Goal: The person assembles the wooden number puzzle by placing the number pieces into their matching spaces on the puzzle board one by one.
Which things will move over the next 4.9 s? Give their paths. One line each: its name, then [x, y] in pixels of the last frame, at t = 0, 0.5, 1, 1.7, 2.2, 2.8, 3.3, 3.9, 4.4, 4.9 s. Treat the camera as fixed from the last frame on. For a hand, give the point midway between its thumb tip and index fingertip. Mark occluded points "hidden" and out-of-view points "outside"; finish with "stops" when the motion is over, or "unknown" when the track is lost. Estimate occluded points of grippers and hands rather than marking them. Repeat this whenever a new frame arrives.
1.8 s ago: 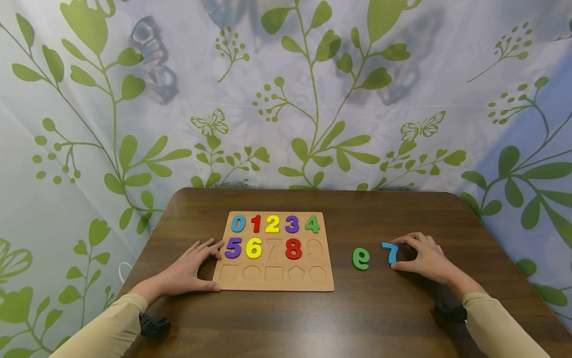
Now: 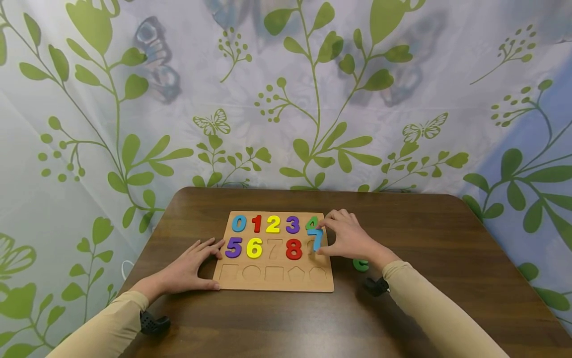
blue wooden number 7: [316, 239] [286, 245] [277, 246] stops
green wooden number 9: [361, 265] [361, 265] [361, 265] [361, 265] [361, 265] [361, 265] [361, 265] [362, 258] [363, 255] [365, 252]
right hand: [321, 243] [290, 247] [280, 250] [278, 250] [295, 239] [333, 236] [360, 250] [365, 261] [368, 259] [372, 254]

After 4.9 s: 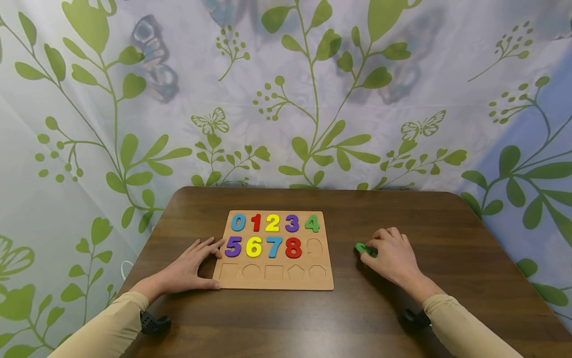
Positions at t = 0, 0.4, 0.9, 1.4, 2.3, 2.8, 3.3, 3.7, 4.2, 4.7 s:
right hand: [371, 251] [381, 242] [382, 246] [382, 252] [385, 253] [380, 253] [375, 254] stops

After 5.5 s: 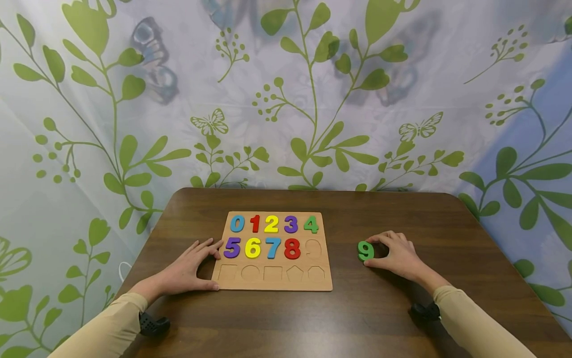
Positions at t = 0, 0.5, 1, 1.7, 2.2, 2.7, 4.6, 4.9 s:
green wooden number 9: [366, 251] [365, 251] [365, 250] [353, 244] [338, 244] [325, 246] [314, 248] [314, 249]
right hand: [370, 253] [369, 253] [369, 252] [357, 247] [342, 247] [329, 249] [317, 251] [318, 251]

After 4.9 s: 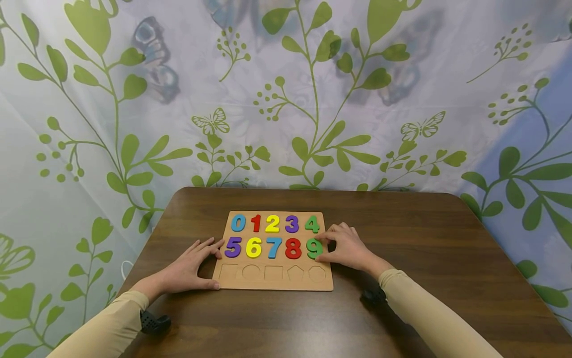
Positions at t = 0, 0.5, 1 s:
right hand: [319, 251] [321, 248] [349, 241]

